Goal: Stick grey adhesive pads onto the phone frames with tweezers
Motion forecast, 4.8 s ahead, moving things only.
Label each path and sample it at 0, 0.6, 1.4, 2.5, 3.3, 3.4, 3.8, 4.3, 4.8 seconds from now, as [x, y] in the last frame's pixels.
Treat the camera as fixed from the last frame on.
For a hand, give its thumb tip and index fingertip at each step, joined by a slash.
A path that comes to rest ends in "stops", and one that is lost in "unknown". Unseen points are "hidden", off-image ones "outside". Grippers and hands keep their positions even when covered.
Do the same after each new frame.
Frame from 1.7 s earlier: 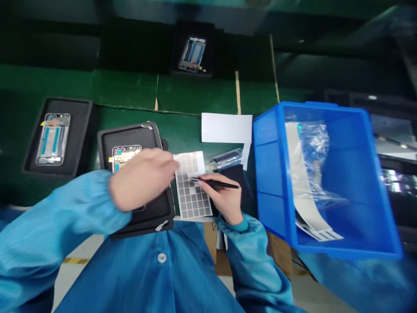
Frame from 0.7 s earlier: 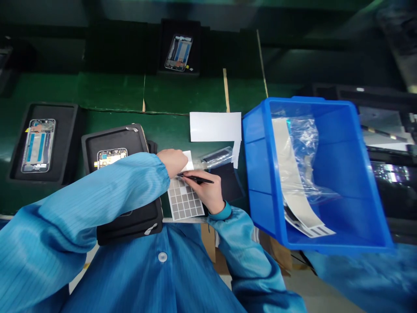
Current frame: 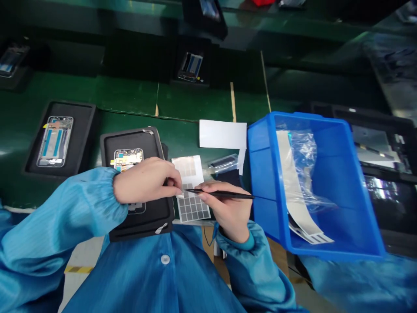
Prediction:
black tweezers: [220, 194] [168, 185] [147, 163] [147, 165] [188, 191] [200, 195] [259, 211] [275, 206] [272, 204]
grey adhesive pad: [180, 191] [136, 189] [122, 168] [123, 168] hidden hidden hidden hidden hidden
left hand: [180, 190]/[180, 188] [131, 184]/[134, 185] [123, 195]/[122, 184] [121, 184]/[124, 168] [116, 189]/[123, 174] [116, 190]/[122, 176] [199, 174]/[199, 167] [221, 169]/[222, 163] [221, 173]/[228, 159]
right hand: [195, 192]/[202, 188] [147, 187]/[152, 184] [126, 165]/[133, 165] [128, 166]/[132, 165] [166, 189]/[171, 186] [181, 191]/[187, 188] [240, 197]/[245, 197] [252, 192]/[257, 191] [250, 191]/[254, 190]

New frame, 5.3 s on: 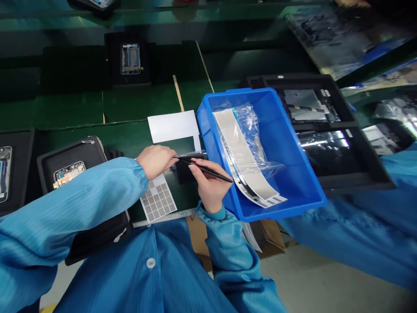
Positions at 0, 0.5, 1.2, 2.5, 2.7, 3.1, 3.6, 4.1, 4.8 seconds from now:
black tweezers: [208, 170] [202, 172] [201, 171] [78, 164] stops
left hand: [176, 158]/[174, 159] [174, 160]/[172, 164] [175, 160]/[171, 164] [62, 192]/[59, 181] [62, 192]/[59, 180] [63, 192]/[60, 180] [63, 192]/[61, 180] stops
right hand: [191, 165]/[195, 162] [184, 167]/[187, 163] [182, 166]/[186, 164] [59, 173]/[71, 171] [61, 172]/[72, 170] [60, 173]/[72, 171] [62, 173]/[71, 170] stops

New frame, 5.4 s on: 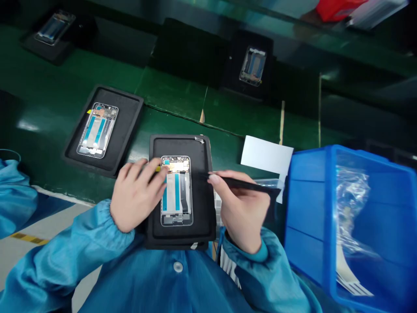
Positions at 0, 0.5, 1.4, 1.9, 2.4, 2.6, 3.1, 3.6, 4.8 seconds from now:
black tweezers: [241, 183] [242, 223] [264, 222] [258, 217] [258, 216] [258, 216] [292, 245] [240, 226] [199, 182]
black foam tray with phone frame: [179, 190] [181, 191] [103, 127] stops
grey adhesive pad: hidden hidden [222, 202] [222, 202] [222, 202] [222, 202] [229, 219] [193, 214] [172, 179]
left hand: [159, 184]/[163, 168] [151, 199]/[145, 177] [206, 177]/[210, 166] [217, 199]/[229, 189] unknown
right hand: [210, 177]/[216, 174] [219, 212]/[226, 211] [247, 216]/[250, 212] [241, 211]/[243, 207] [243, 211]/[242, 207] [241, 210]/[241, 206] [258, 232]/[267, 232] [213, 222]/[219, 217] [177, 178]/[181, 178]

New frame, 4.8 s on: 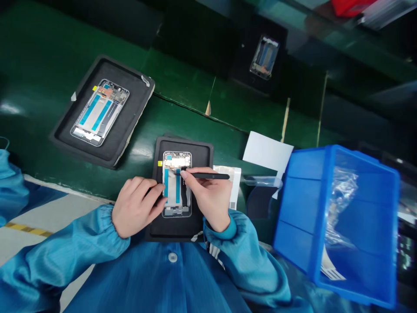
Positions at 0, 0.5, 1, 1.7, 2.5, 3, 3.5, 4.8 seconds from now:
black tweezers: [205, 176] [205, 176] [204, 176] [217, 188] [270, 227] [308, 245] [332, 248] [336, 238]
black adhesive sheet with clear film: [261, 195] [261, 195] [261, 195] [261, 195] [261, 195] [261, 194] [254, 195] [247, 198]
left hand: [163, 196]/[163, 187] [164, 195]/[164, 185] [163, 190]/[163, 181] [168, 184]/[176, 172] [227, 174]/[232, 162] [273, 193]/[280, 175] [286, 194]/[282, 189] [291, 203]/[273, 194]
right hand: [182, 171]/[186, 171] [182, 172]/[186, 171] [181, 172]/[185, 172] [196, 182]/[199, 180] [252, 217]/[257, 215] [286, 227]/[289, 227] [305, 225]/[313, 228] [311, 217]/[319, 219]

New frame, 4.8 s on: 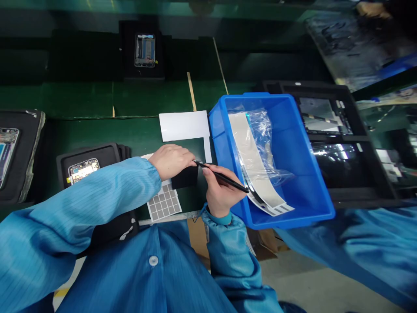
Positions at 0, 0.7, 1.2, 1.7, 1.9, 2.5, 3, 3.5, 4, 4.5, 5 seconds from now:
black tweezers: [223, 177] [149, 161] [94, 160] [93, 161] [93, 162] [95, 163] [96, 164] [95, 163] [130, 172] [132, 198] [156, 192]
black foam tray with phone frame: [94, 191] [94, 191] [94, 191] [94, 191] [94, 191] [94, 191] [94, 191] [94, 191] [94, 191] [90, 193] outside
black adhesive sheet with clear film: [186, 173] [181, 165] stops
left hand: [195, 163]/[189, 161] [72, 166]/[81, 155] [71, 190]/[73, 177] [74, 190]/[74, 177] [74, 190]/[74, 176] [75, 190]/[74, 177] [75, 190]/[76, 176] [78, 191]/[83, 175] [66, 197]/[58, 179] [57, 210]/[56, 189] outside
right hand: [204, 167]/[209, 167] [131, 163]/[137, 162] [76, 169]/[84, 167] [78, 170]/[85, 167] [78, 170]/[85, 167] [80, 170]/[86, 168] [81, 171]/[86, 168] [80, 170]/[85, 168] [117, 173]/[122, 169] [116, 195]/[122, 193] [139, 194]/[144, 189]

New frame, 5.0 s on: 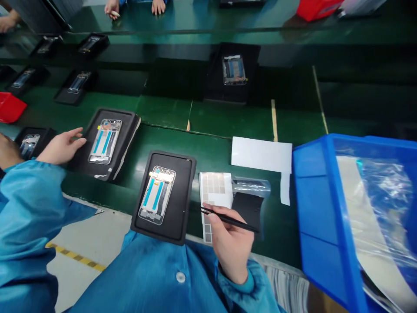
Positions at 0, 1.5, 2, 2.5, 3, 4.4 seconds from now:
black tweezers: [229, 219] [241, 214] [259, 225] [204, 208] [190, 194] [181, 188]
grey adhesive pad: hidden [217, 206] [217, 212] [172, 205] [164, 192] [160, 186]
left hand: [90, 133]/[83, 126] [208, 210]/[217, 191] [210, 223]/[214, 198] [171, 203]/[172, 206] [152, 218]/[155, 214] [153, 201]/[153, 195]
right hand: [209, 213]/[213, 210] [224, 209]/[224, 206] [231, 217]/[238, 215] [185, 208]/[189, 202] [172, 191]/[178, 190] [165, 186]/[169, 186]

